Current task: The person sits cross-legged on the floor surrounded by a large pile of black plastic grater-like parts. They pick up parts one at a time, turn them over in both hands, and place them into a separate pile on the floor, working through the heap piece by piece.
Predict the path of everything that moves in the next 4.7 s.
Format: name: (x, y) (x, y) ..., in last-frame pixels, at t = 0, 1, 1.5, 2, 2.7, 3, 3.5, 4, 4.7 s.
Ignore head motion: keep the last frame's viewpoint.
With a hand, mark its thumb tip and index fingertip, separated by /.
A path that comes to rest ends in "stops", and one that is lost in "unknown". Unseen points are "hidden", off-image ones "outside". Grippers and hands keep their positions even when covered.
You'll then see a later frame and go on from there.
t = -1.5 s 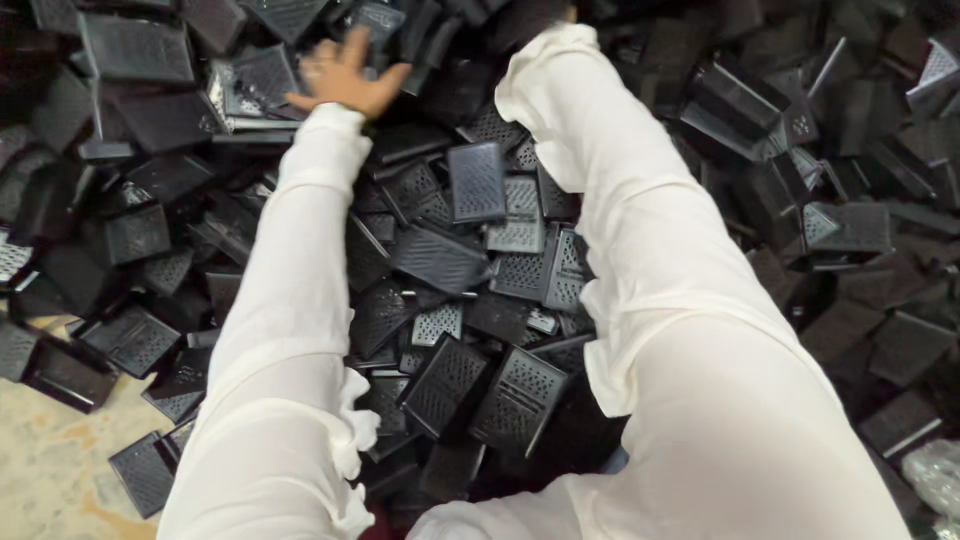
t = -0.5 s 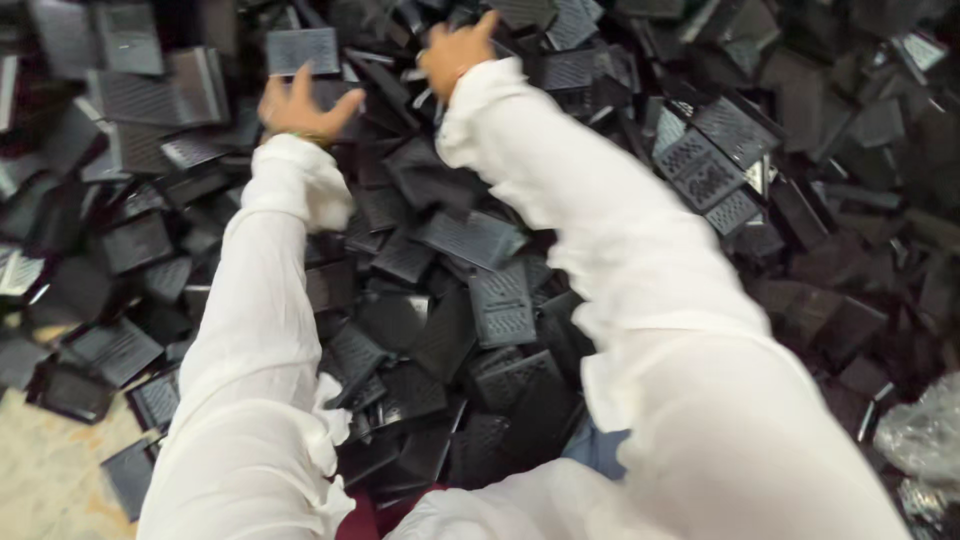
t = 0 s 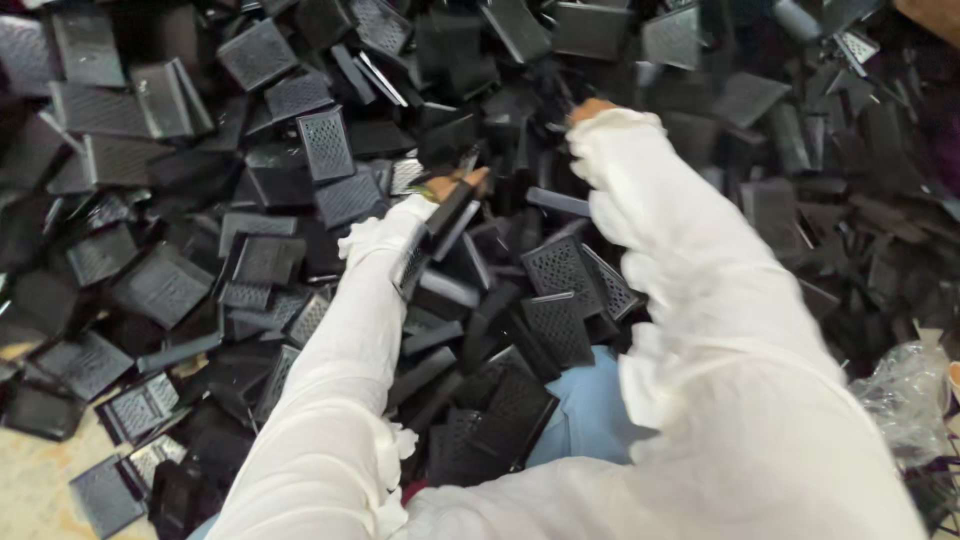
black plastic case half: hidden hidden hidden hidden (381, 501) (381, 501) (381, 501) (381, 501) (362, 529)
left hand: (487, 192)/(485, 183) (270, 62)/(245, 47) (359, 161)/(377, 149) (380, 145)/(375, 135) (240, 496)/(233, 481) (297, 494)/(289, 475) outside outside (316, 464)/(302, 407)

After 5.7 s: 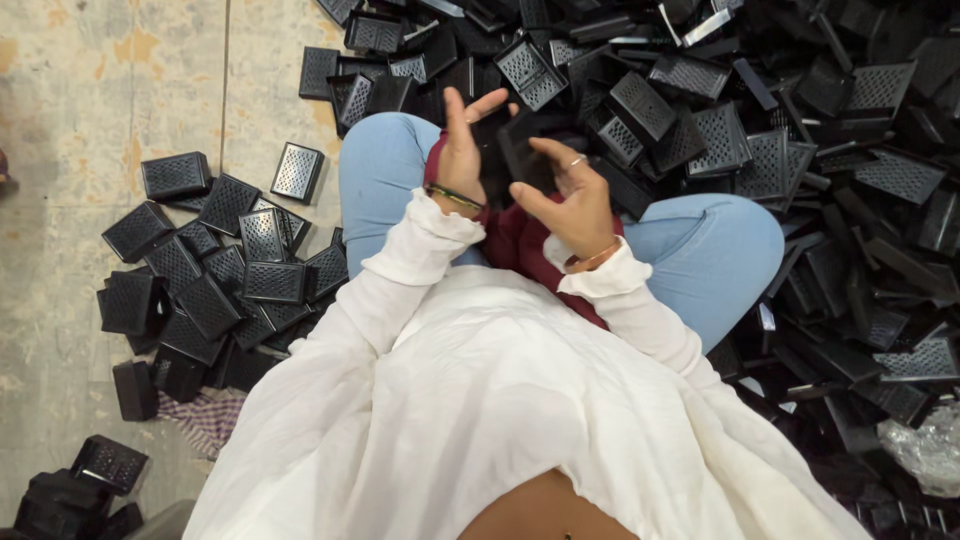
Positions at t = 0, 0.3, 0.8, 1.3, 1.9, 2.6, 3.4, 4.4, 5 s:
black plastic case half: (492, 158) (495, 164) (484, 160) (290, 185) hidden hidden hidden hidden hidden
black perforated plastic cover: (526, 154) (512, 156) (497, 175) (296, 183) hidden hidden hidden hidden hidden
black plastic case half: (530, 72) (530, 72) (530, 72) (528, 72) (452, 150) (488, 169) (527, 167) (517, 148) (282, 192)
black perforated plastic cover: hidden hidden hidden hidden hidden hidden (561, 156) (528, 161) (287, 193)
left hand: (444, 96)/(502, 96) (450, 109)/(509, 104) (500, 144)/(486, 98) (303, 173)/(258, 162) (442, 133)/(432, 99) (474, 128)/(487, 124) (552, 129)/(568, 124) (522, 117)/(531, 92) (303, 182)/(261, 180)
right hand: (517, 191)/(531, 141) (507, 198)/(522, 151) (513, 184)/(511, 149) (515, 110)/(522, 95) (465, 185)/(469, 182) (535, 53)/(540, 45) (548, 187)/(569, 158) (521, 177)/(532, 144) (530, 111)/(531, 99)

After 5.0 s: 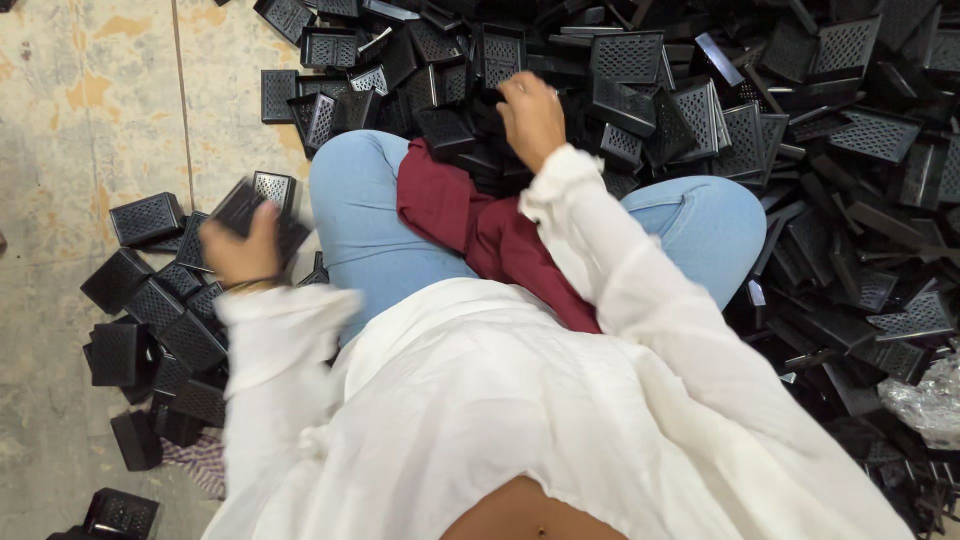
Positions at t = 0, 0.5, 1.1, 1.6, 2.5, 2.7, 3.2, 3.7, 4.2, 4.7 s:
black plastic case half: (501, 57) (424, 164) (432, 178) (498, 169) (486, 147) (454, 166) (227, 243) hidden hidden hidden
black perforated plastic cover: (627, 60) (627, 60) (632, 64) (525, 153) (495, 154) (463, 160) (228, 239) (201, 375) hidden hidden
black plastic case half: hidden hidden hidden hidden hidden hidden (591, 139) (493, 193) (433, 178) (492, 158)
black perforated plastic cover: hidden hidden hidden hidden hidden hidden hidden hidden (583, 132) (527, 119)
left hand: (279, 208)/(236, 211) (375, 165)/(398, 163) (419, 138)/(410, 125) (504, 114)/(529, 116) (503, 134)/(492, 95) (462, 140)/(462, 94) (261, 241)/(235, 248) (398, 194)/(427, 206) (433, 141)/(430, 122) (489, 103)/(511, 101)
right hand: (499, 110)/(499, 97) (457, 202)/(455, 201) (592, 88)/(594, 78) (515, 192)/(529, 156) (485, 195)/(501, 144) (500, 195)/(498, 160) (576, 158)/(593, 136) (516, 235)/(521, 214) (582, 146)/(590, 129) (519, 161)/(545, 116)

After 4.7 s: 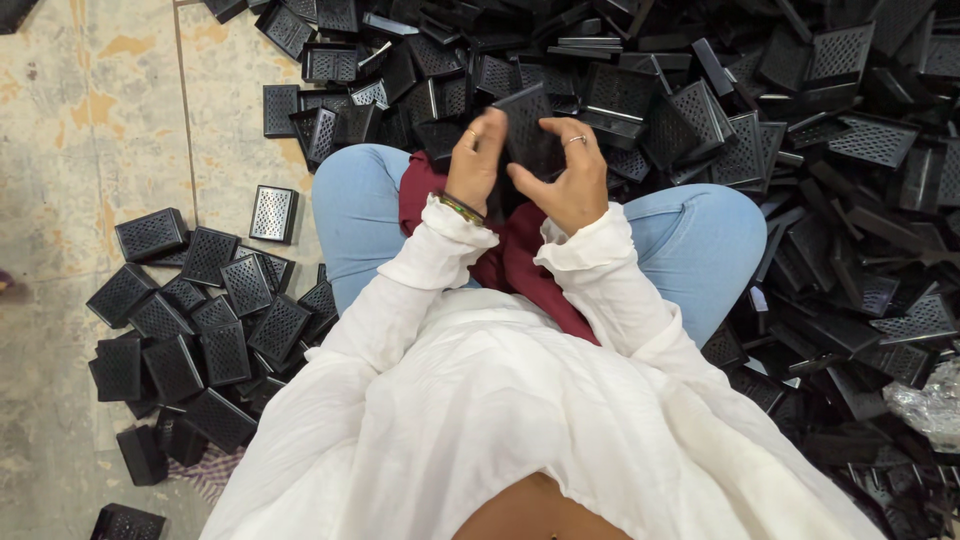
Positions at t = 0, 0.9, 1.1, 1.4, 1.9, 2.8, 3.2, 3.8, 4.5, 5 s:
black plastic case half: (492, 168) (469, 166) (453, 181) (181, 268) hidden hidden hidden hidden hidden hidden
black perforated plastic cover: (526, 132) (476, 163) (460, 176) (188, 262) (294, 191) (226, 307) (221, 361) stops
black plastic case half: hidden hidden hidden hidden hidden (586, 142) (569, 153) (444, 203) (478, 167) (487, 171)
black perforated plastic cover: hidden hidden hidden hidden hidden hidden hidden (560, 158) (500, 151) (501, 155)
left hand: (488, 115)/(510, 112) (472, 142)/(473, 102) (457, 169)/(452, 120) (199, 274)/(152, 243) (244, 180)/(273, 169) (202, 282)/(177, 294) (336, 197)/(381, 205) (436, 144)/(447, 152) (430, 112)/(492, 106) (435, 120)/(496, 115)
right hand: (519, 172)/(545, 127) (512, 192)/(513, 160) (494, 202)/(488, 183) (626, 154)/(618, 130) (613, 109)/(633, 89) (582, 162)/(593, 135) (572, 177)/(572, 155) (558, 170)/(566, 165) (497, 187)/(513, 147) (495, 193)/(511, 151)

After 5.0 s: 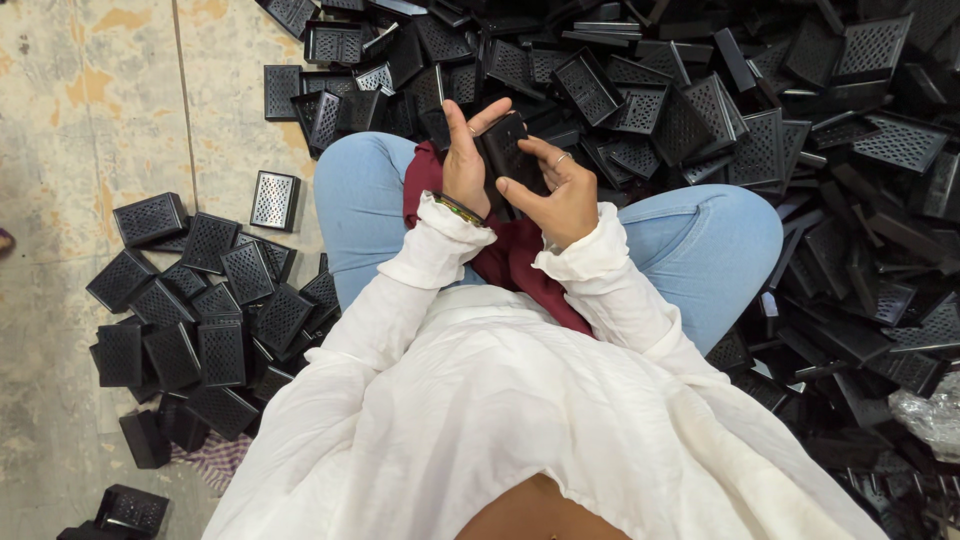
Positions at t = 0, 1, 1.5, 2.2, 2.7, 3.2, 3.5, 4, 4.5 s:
black plastic case half: (495, 162) (477, 160) (228, 177) hidden hidden hidden hidden hidden hidden
black perforated plastic cover: (511, 153) (488, 157) (231, 173) (186, 278) stops
black plastic case half: (586, 87) (586, 87) (580, 79) (425, 130) (483, 137) (488, 144) (492, 144) (491, 137) (407, 180)
black perforated plastic cover: hidden hidden hidden hidden (512, 126) (504, 136) (505, 140) (505, 150) (413, 181)
left hand: (443, 108)/(506, 103) (479, 141)/(481, 112) (268, 221)/(262, 221) (415, 111)/(396, 78) (500, 98)/(504, 95) (438, 86)/(497, 77) (432, 92)/(497, 81) (505, 122)/(495, 83) (396, 159)/(373, 154)
right hand: (502, 186)/(520, 142) (523, 179)/(515, 158) (574, 105)/(588, 89) (487, 99)/(488, 85) (515, 127)/(526, 113) (501, 183)/(512, 152) (499, 189)/(512, 153) (501, 190)/(513, 152) (503, 146)/(502, 129)

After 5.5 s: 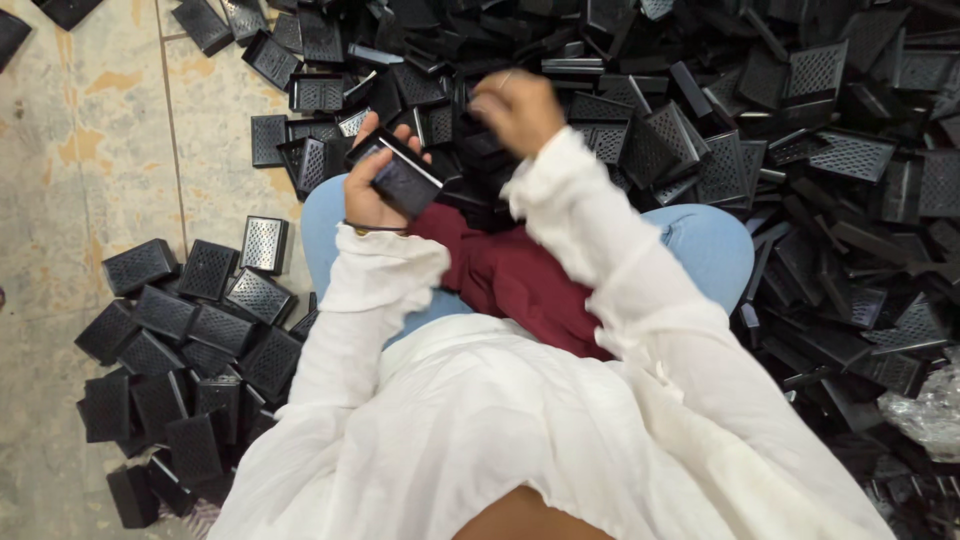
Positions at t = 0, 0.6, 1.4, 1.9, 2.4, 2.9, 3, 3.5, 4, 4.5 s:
black plastic case half: (396, 172) (399, 208) (461, 194) (474, 187) (485, 171) (205, 277) (193, 354) hidden hidden hidden
black perforated plastic cover: hidden (569, 148) (485, 202) (487, 196) (490, 173) (210, 276) (197, 352) (201, 361) stops
black perforated plastic cover: hidden hidden (570, 180) (570, 180) (570, 180) (560, 173) (563, 174) (593, 158) (577, 154) (561, 127)
black plastic case half: hidden hidden hidden hidden hidden hidden hidden hidden (456, 142) (500, 134)
left hand: (389, 161)/(373, 121) (374, 167)/(374, 161) (414, 146)/(464, 135) (465, 176)/(478, 153) (486, 202)/(486, 181) (220, 300)/(188, 297) (190, 366)/(160, 370) (482, 160)/(445, 119) (468, 162)/(447, 115) (482, 121)/(473, 111)
right hand: (480, 113)/(478, 99) (543, 189)/(548, 149) (480, 217)/(491, 177) (478, 218)/(495, 184) (518, 194)/(510, 177) (561, 189)/(568, 152) (572, 201)/(577, 165) (585, 184)/(606, 154) (568, 185)/(586, 149) (549, 164)/(569, 121)

